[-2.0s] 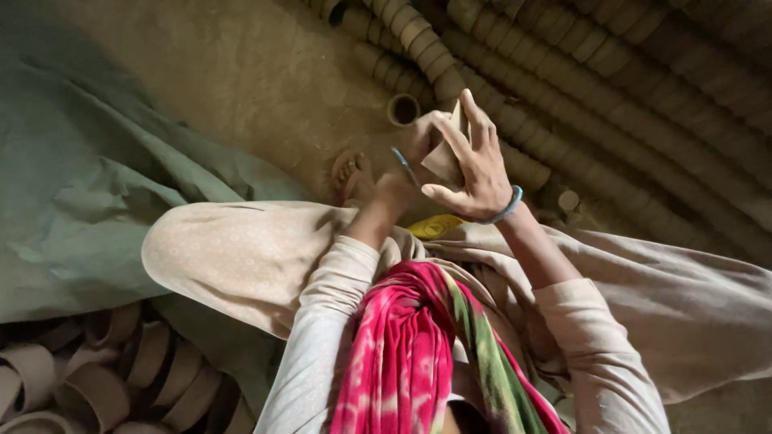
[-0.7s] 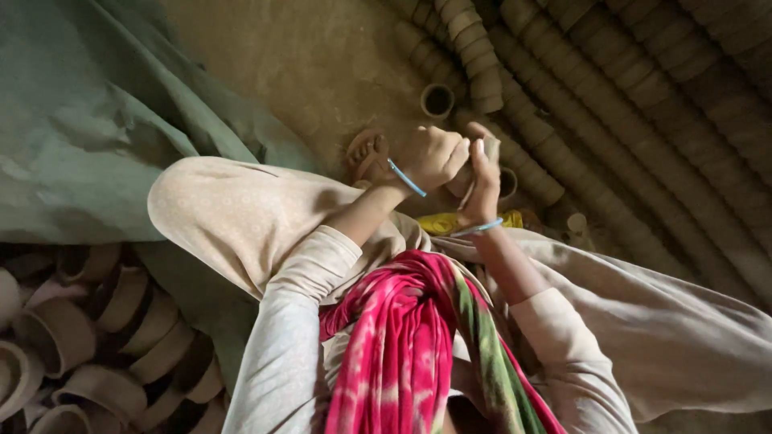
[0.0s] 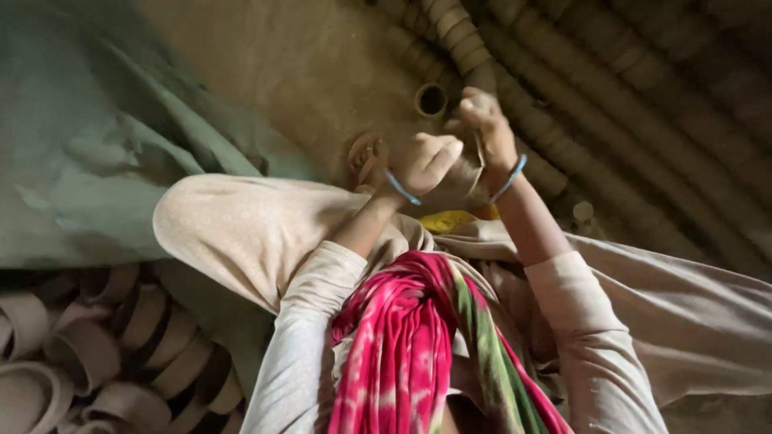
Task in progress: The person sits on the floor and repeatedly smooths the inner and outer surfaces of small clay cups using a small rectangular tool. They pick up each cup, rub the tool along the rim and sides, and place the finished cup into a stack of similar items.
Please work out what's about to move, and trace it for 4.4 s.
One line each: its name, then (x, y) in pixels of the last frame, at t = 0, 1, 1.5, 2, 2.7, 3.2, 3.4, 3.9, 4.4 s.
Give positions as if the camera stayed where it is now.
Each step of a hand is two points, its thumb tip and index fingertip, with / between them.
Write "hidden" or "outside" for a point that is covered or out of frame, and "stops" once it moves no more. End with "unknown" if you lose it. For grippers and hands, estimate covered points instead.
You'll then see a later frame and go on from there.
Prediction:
rectangular sandpaper piece: (478, 151) (470, 149) (451, 157) (516, 166) (525, 174) (523, 174) (506, 172) (515, 126) (480, 138)
small clay cup: (460, 176) (418, 154) (386, 112) (338, 118) stops
small clay cup: (431, 100) (431, 100) (431, 100) (431, 100) (431, 96) (426, 107) (424, 97) (439, 104) (432, 141)
left hand: (455, 145)/(447, 160) (454, 138)/(457, 141) (393, 91)/(413, 96) (355, 112)/(352, 103) (449, 115)/(430, 80) (443, 119)/(420, 95) (415, 93)/(419, 91) (432, 88)/(448, 102) (460, 122)/(458, 128)
right hand: (465, 111)/(465, 92) (461, 110)/(468, 86) (454, 120)/(441, 121) (521, 131)/(511, 126) (530, 137)/(526, 128) (532, 133)/(530, 125) (509, 134)/(518, 122) (517, 114)/(539, 80) (437, 145)/(447, 108)

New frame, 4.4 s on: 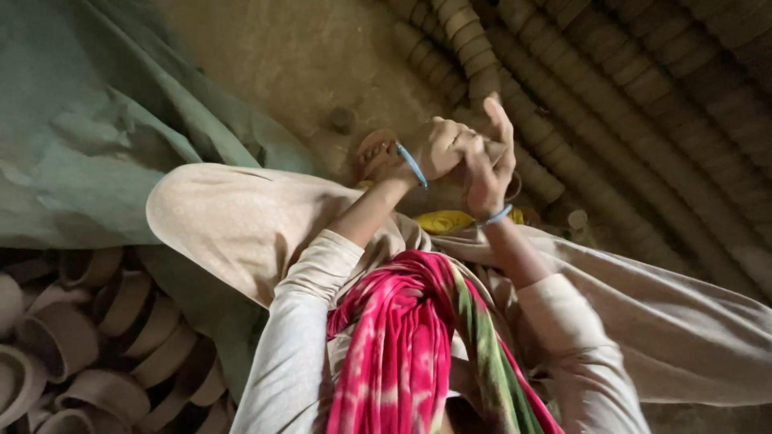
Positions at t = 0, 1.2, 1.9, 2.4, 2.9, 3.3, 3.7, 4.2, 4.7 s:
rectangular sandpaper piece: (492, 154) (455, 164) (473, 155) (470, 166) (466, 178) (468, 145) (480, 159) (509, 170) (521, 175)
small clay cup: (456, 163) (448, 174) (463, 178) (450, 155) (457, 181) (453, 165) (455, 176) (333, 96) (345, 114)
left hand: (470, 135)/(467, 140) (452, 150)/(456, 147) (452, 151)/(444, 161) (447, 157)/(455, 169) (457, 151)/(450, 159) (456, 151)/(463, 155) (444, 145)/(454, 161) (346, 95)/(335, 73) (355, 115)/(349, 96)
right hand: (448, 158)/(461, 122) (428, 183)/(425, 148) (466, 117)/(451, 107) (455, 160)/(478, 98) (465, 138)/(456, 122) (447, 143)/(457, 106) (486, 116)/(479, 115) (524, 123)/(514, 117) (540, 128)/(532, 121)

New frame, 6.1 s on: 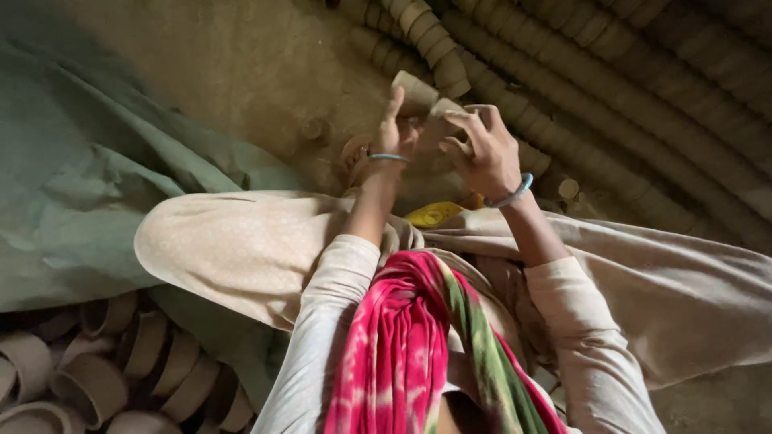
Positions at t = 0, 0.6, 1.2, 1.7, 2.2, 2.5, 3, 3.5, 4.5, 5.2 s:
rectangular sandpaper piece: (439, 125) (439, 136) (438, 148) (443, 147) (447, 146) (423, 144) (444, 122) (450, 131) (406, 124) (428, 114)
small clay cup: (414, 94) (421, 107) (434, 145) (424, 151) (427, 149) (424, 151) (419, 152) (391, 127) (402, 134) (402, 136)
small clay cup: (479, 119) (526, 135) (524, 126) stops
left hand: (399, 101)/(408, 90) (398, 87)/(416, 97) (432, 108)/(442, 116) (433, 112)/(438, 121) (430, 114)/(425, 121) (421, 111)/(428, 119) (413, 121)/(419, 131) (375, 95)/(393, 107) (414, 121)/(425, 113) (410, 114)/(427, 100)
right hand: (445, 142)/(453, 113) (520, 126)/(541, 104) (416, 176)/(412, 141) (426, 143)/(424, 97) (446, 104)/(430, 91) (398, 160)/(390, 116) (429, 79)/(409, 86) (442, 80)/(434, 85) (385, 124)/(404, 54) (380, 116)/(400, 46)

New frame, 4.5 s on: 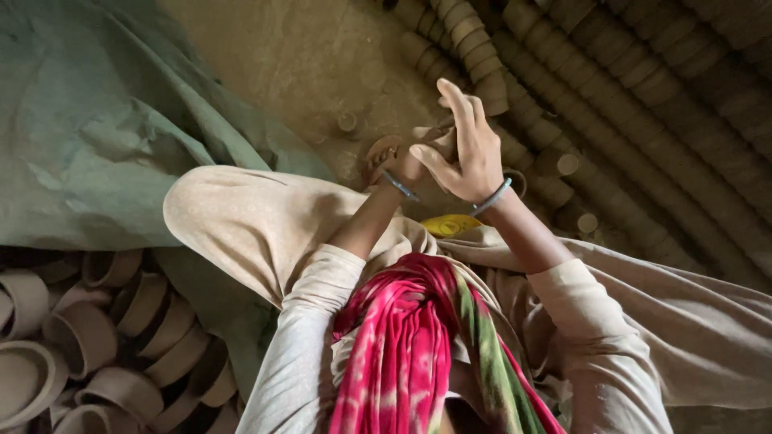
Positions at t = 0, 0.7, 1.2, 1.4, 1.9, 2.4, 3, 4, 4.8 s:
rectangular sandpaper piece: (446, 142) (464, 136) (473, 132) (482, 128) (538, 130) (573, 173) (533, 160) (482, 150) (506, 110)
small clay cup: (434, 151) (434, 154) (447, 160) (443, 145) (351, 78) (341, 114) (346, 129) stops
small clay cup: (558, 163) (558, 163) (558, 163) (558, 163) (567, 158) (573, 155) (522, 108) (461, 153) (488, 175)
left hand: (444, 140)/(456, 134) (441, 133)/(459, 121) (431, 128)/(437, 148) (426, 119)/(443, 134) (366, 77)/(352, 57) (357, 116)/(347, 101) (474, 114)/(490, 130) (478, 133)/(483, 143) (481, 144)/(487, 156)
right hand: (425, 139)/(458, 76) (424, 131)/(460, 69) (481, 93)/(513, 77) (472, 117)/(501, 106) (534, 100)/(564, 77) (564, 159)/(584, 155) (532, 134)/(545, 112) (446, 156)/(463, 116) (486, 98)/(496, 87)

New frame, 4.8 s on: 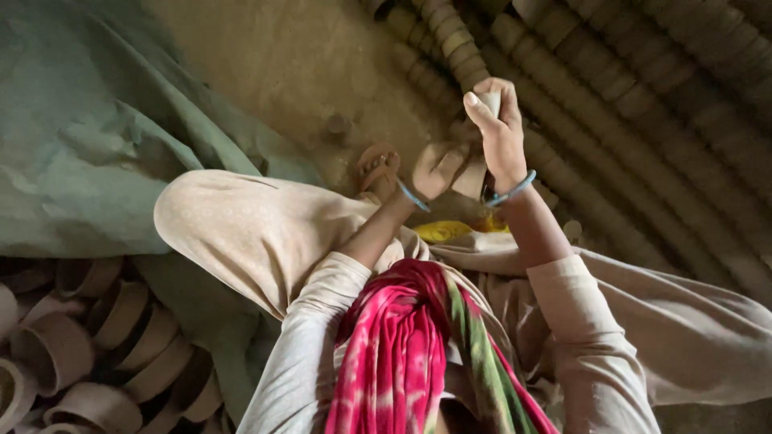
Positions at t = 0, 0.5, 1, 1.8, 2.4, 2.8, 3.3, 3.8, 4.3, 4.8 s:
rectangular sandpaper piece: (487, 115) (515, 121) (470, 162) (479, 149) (472, 123) (459, 135) (484, 133) (491, 171) (490, 165) (476, 154)
small clay cup: (470, 177) (451, 155) (449, 176) (454, 175) (464, 176) (457, 172) (460, 178) (458, 130) (451, 136) (450, 144)
left hand: (462, 148)/(468, 160) (443, 133)/(450, 154) (454, 150)/(452, 151) (449, 138)/(448, 151) (452, 149)/(456, 145) (458, 144)/(466, 133) (453, 146)/(458, 158) (418, 112)/(459, 101) (433, 113)/(461, 131) (456, 128)/(461, 129)
right hand: (469, 102)/(478, 93) (502, 121)/(518, 82) (446, 158)/(458, 121) (461, 143)/(465, 112) (451, 122)/(464, 90) (442, 131)/(462, 87) (469, 107)/(475, 86) (499, 132)/(480, 127) (485, 145)/(499, 106) (462, 145)/(473, 116)

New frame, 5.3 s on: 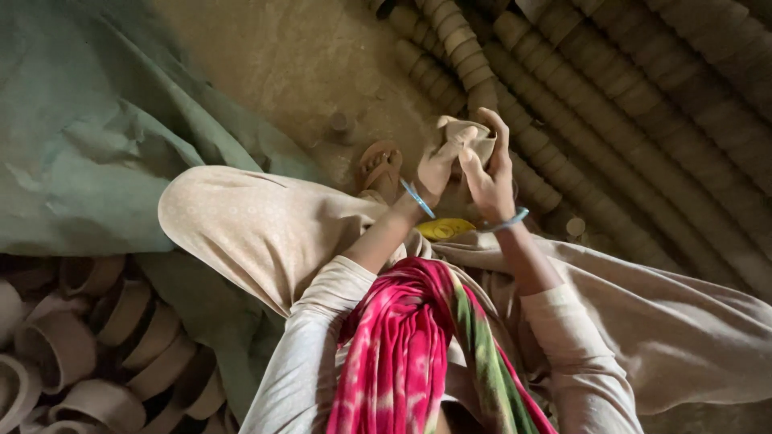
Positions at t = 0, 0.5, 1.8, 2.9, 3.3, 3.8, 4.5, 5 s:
rectangular sandpaper piece: (478, 149) (474, 162) (496, 167) (498, 168) (522, 161) (533, 166) (543, 165) (553, 173)
small clay cup: (460, 140) (453, 140) (463, 136) (463, 135) (329, 112) (327, 119) (318, 122) (318, 122)
left hand: (464, 130)/(468, 129) (441, 112)/(467, 132) (459, 112)/(469, 119) (469, 141)/(447, 116) (338, 111)/(319, 92) (340, 120)/(322, 107) (376, 126)/(372, 108) (476, 208)/(484, 169)
right hand: (459, 153)/(481, 111) (455, 165)/(477, 118) (478, 148)/(490, 116) (504, 127)/(506, 115) (530, 125)/(535, 114) (541, 128)/(549, 118) (560, 128)/(566, 120) (573, 135)/(575, 126)

